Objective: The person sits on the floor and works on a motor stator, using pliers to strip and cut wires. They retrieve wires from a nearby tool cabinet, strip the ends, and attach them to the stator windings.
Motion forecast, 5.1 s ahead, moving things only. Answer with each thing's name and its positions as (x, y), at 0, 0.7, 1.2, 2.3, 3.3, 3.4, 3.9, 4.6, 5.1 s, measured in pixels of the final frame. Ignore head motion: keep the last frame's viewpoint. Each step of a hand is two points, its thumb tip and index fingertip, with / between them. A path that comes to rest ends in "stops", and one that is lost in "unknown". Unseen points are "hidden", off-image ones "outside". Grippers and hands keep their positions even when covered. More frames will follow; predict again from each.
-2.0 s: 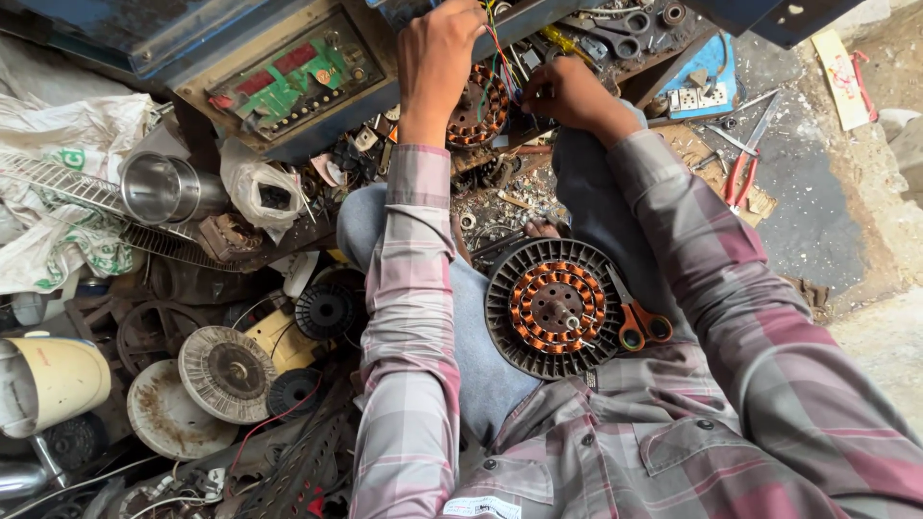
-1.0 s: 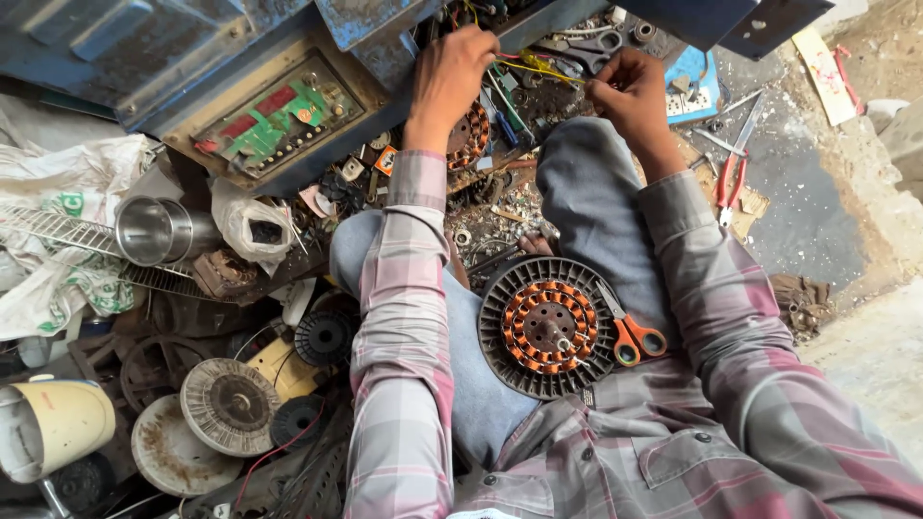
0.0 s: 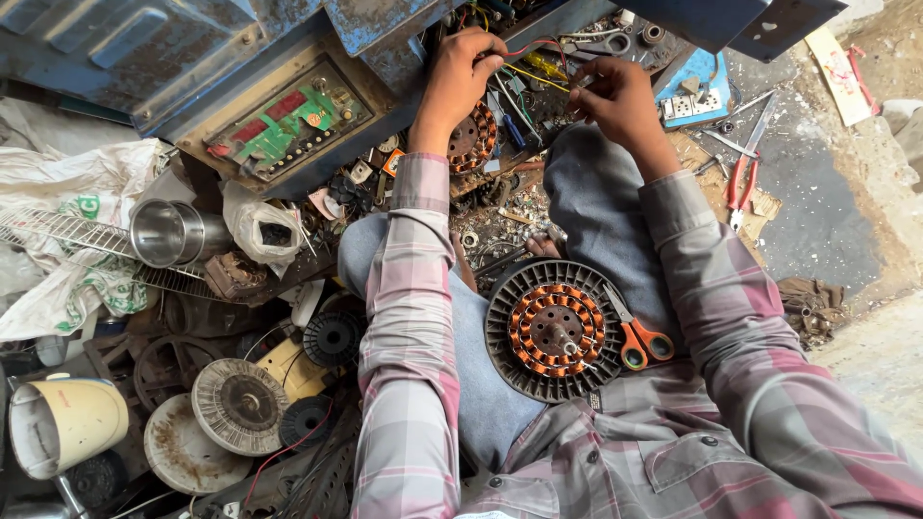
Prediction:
bunch of red, yellow and green wires: (534, 66) (536, 63) (532, 71) (513, 46) (516, 58) (521, 70) (534, 52) (533, 53) (511, 65)
left hand: (510, 50)/(509, 40) (487, 6)/(491, 5) (481, 6)/(485, 23) (488, 22)/(490, 31) (491, 28)/(492, 33) (492, 28)/(492, 36) (491, 26)/(489, 34) (492, 25)/(497, 26) (494, 14)/(495, 27)
right hand: (570, 86)/(571, 84) (576, 92)/(576, 95) (571, 94)/(572, 103) (531, 75)/(535, 62) (529, 58)/(522, 79) (524, 72)/(520, 99) (563, 88)/(575, 80) (579, 56)/(576, 54) (529, 121)/(528, 123)

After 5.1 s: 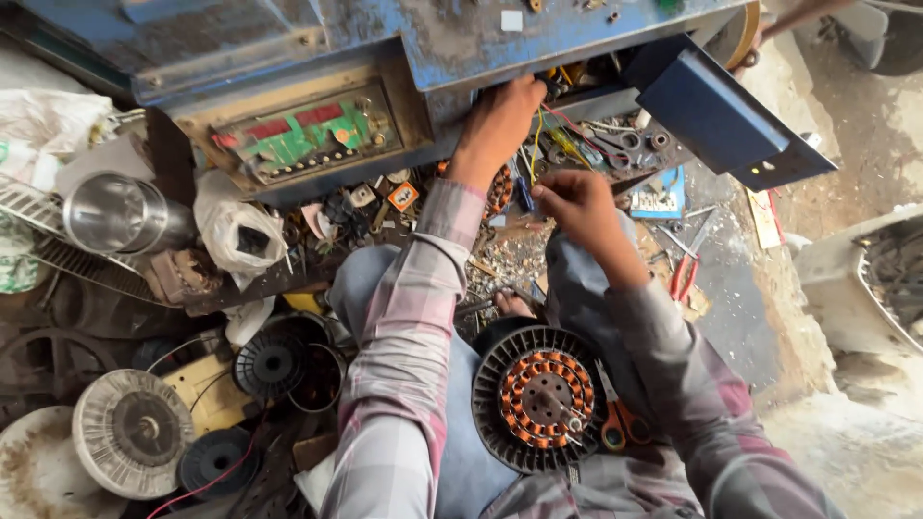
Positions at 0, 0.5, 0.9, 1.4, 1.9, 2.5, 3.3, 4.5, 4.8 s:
orange-handled scissors: (616, 409) (616, 409) (616, 409) (616, 409) (616, 409) (616, 409) (632, 425) (539, 161) (532, 147)
bunch of red, yellow and green wires: (541, 137) (555, 138) (560, 123) (550, 110) (553, 94) (542, 99) (571, 115) (558, 117) (555, 118)
left hand: (536, 89)/(532, 99) (536, 86)/(535, 87) (536, 94)/(537, 98) (532, 94)/(542, 91) (540, 100)/(538, 103) (534, 90)/(533, 90) (534, 96)/(531, 100) (527, 110)/(521, 108) (521, 114)/(515, 114)
right hand: (547, 192)/(545, 193) (573, 188)/(580, 189) (620, 153)/(618, 123) (543, 115)/(541, 114) (548, 110)/(544, 109) (542, 102)/(541, 90) (631, 453)/(641, 409) (534, 171)/(531, 173) (521, 164)/(529, 167)

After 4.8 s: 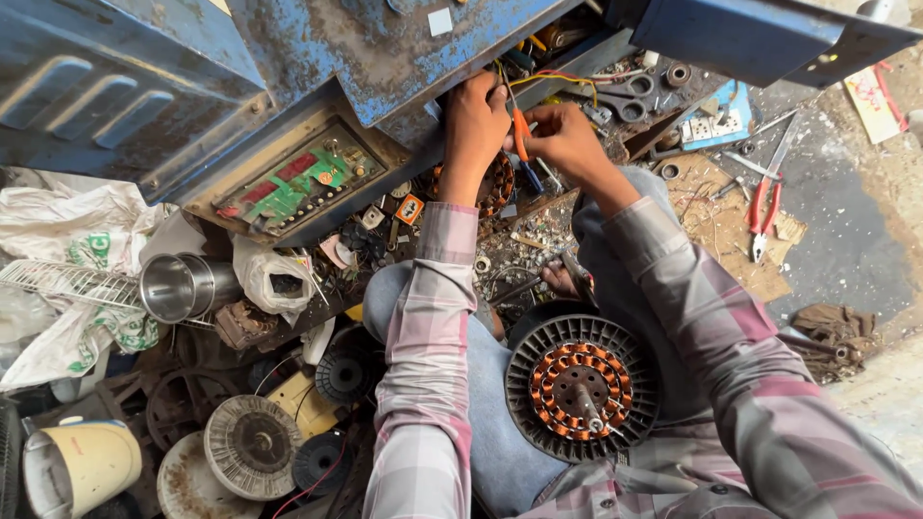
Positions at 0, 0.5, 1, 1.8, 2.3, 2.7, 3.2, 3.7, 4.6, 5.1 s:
orange-handled scissors: (518, 123) (523, 117) (506, 101) (513, 100) (514, 104) (582, 186) (656, 231) (672, 344) (691, 440) (691, 440)
bunch of red, yellow and green wires: (541, 79) (528, 86) (492, 106) (494, 100) (494, 98) (504, 115) (517, 139) (537, 180) outside (602, 498)
left hand: (502, 86)/(498, 88) (495, 75)/(500, 70) (483, 62)/(494, 71) (486, 66)/(494, 61) (489, 71)/(497, 77) (498, 73)/(503, 77) (512, 115)/(517, 120) (515, 160)/(511, 170) outside outside
right hand: (508, 145)/(520, 144) (513, 123)/(521, 138) (504, 95)/(503, 125) (506, 109)/(521, 129) (509, 113)/(514, 129) (574, 212)/(582, 180) (653, 265)/(668, 232) (679, 364)/(695, 344) outside outside

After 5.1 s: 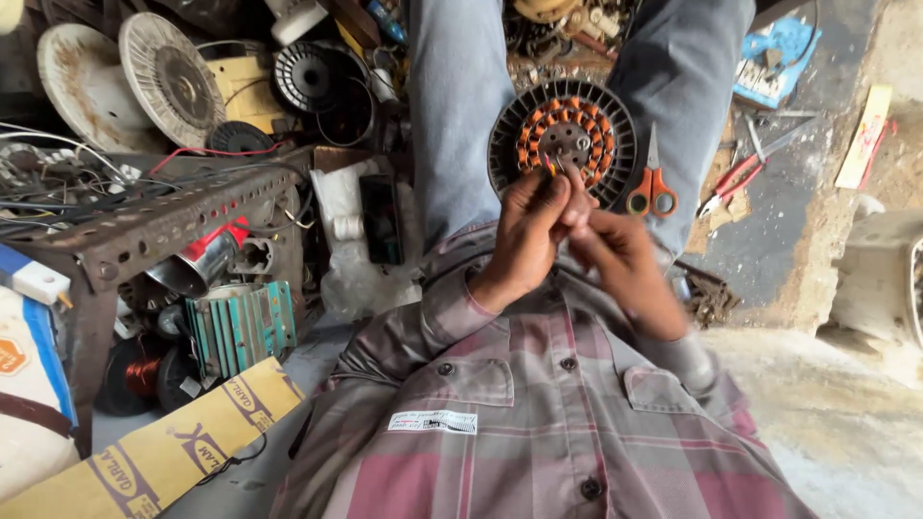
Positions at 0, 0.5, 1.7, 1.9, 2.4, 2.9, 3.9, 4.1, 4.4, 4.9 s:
orange-handled scissors: (652, 180) (655, 182) (641, 249) (616, 245) (624, 244) (603, 245) (601, 241) (600, 236) (595, 246) (597, 237)
bunch of red, yellow and green wires: (564, 179) (476, 165) (547, 191) (569, 204) (574, 210) (556, 207) (569, 216) (571, 215) (571, 218) (560, 222)
left hand: (556, 175)/(573, 192) (464, 131)/(475, 119) (562, 192)/(559, 196) (583, 205)/(576, 205) (593, 216)/(589, 197) (576, 206)/(580, 198) (580, 213)/(588, 214) (577, 215)/(586, 212) (574, 214)/(584, 218) (570, 213)/(582, 218)
right hand: (581, 229)/(575, 243) (650, 206)/(668, 193) (626, 275)/(632, 246) (611, 272)/(611, 236) (627, 275)/(610, 248) (588, 280)/(589, 245) (593, 269)/(601, 223) (589, 259)/(600, 224) (581, 271)/(596, 231) (584, 260)/(594, 235)

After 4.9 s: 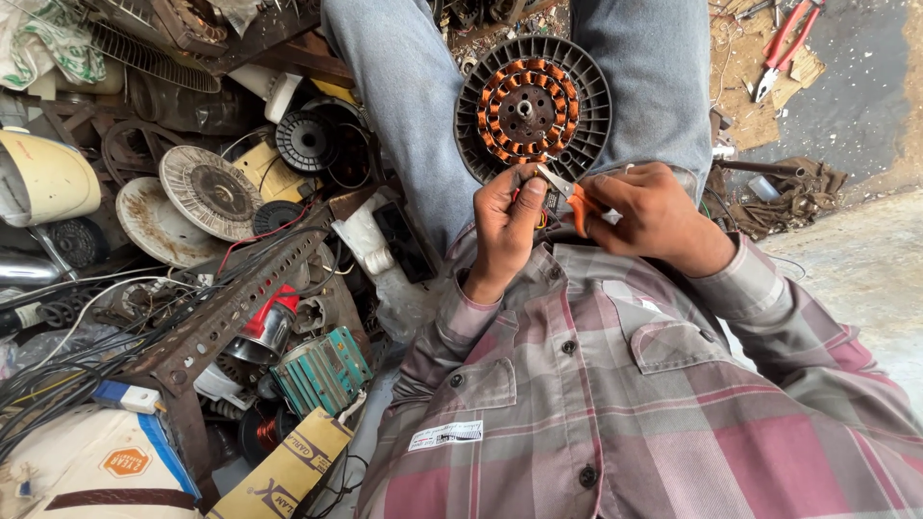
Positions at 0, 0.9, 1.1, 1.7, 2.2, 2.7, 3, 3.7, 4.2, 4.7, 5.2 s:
orange-handled scissors: (574, 196) (578, 196) (578, 198) (573, 199) (572, 208) (578, 207) (575, 207) (575, 208) (572, 212) (572, 211) (646, 108)
bunch of red, yellow and green wires: (535, 195) (528, 192) (528, 193) (532, 194) (539, 197) (542, 199) (541, 207) (542, 210) (542, 208) (539, 206) (523, 213)
left hand: (539, 182)/(557, 181) (539, 181)/(533, 179) (539, 185)/(533, 181) (542, 188)/(540, 187) (544, 192)/(543, 186) (545, 197)/(553, 205) (544, 197)/(555, 209) (541, 196)/(551, 208) (536, 196)/(547, 207) (535, 195)/(549, 201) (514, 187)/(527, 193)
right hand: (581, 220)/(580, 192) (597, 228)/(586, 185) (598, 234)/(584, 193) (587, 228)/(581, 192) (583, 233)/(577, 185) (589, 225)/(583, 193) (582, 223)/(575, 177) (587, 231)/(580, 186) (587, 234)/(576, 189) (589, 235)/(579, 193) (630, 142)/(658, 107)

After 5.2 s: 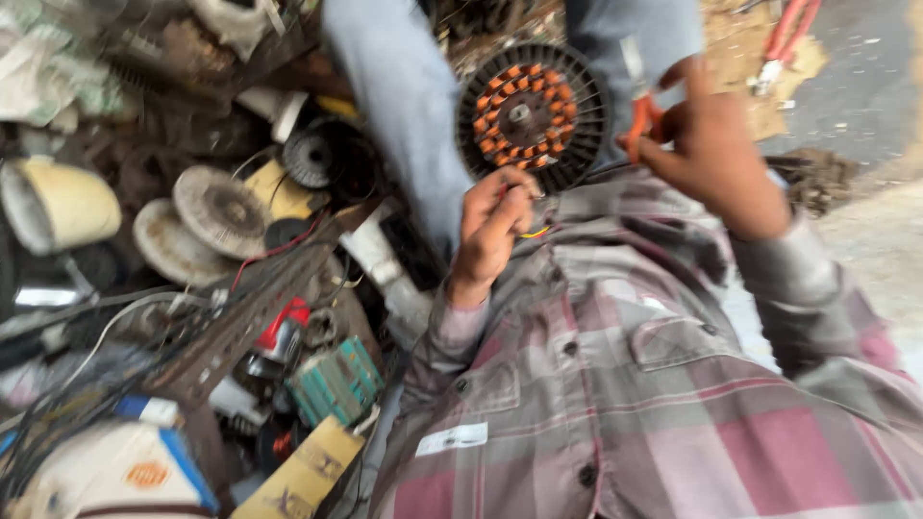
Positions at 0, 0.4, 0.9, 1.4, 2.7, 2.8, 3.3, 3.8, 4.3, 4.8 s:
orange-handled scissors: (642, 107) (619, 143) (557, 213) (568, 199) (559, 196) (558, 201) (609, 101) (596, 108) (595, 118) (606, 129)
bunch of red, yellow and green wires: (525, 216) (499, 173) (521, 173) (523, 162) (529, 194) (536, 194) (523, 188) (374, 176) (486, 187) (492, 194)
left hand: (515, 191)/(528, 196) (492, 177)/(502, 175) (522, 163)/(522, 156) (522, 166)/(523, 156) (535, 184)/(550, 188) (533, 184)/(549, 189) (516, 170)/(520, 168) (288, 166)/(295, 156) (453, 164)/(463, 145) (471, 170)/(474, 159)
right hand: (628, 141)/(654, 105) (601, 178)/(604, 147) (587, 233)/(574, 197) (587, 220)/(570, 184) (580, 210)/(574, 186) (581, 220)/(573, 188) (602, 113)/(615, 110) (597, 124)/(609, 115) (602, 131)/(607, 113) (809, 34)/outside

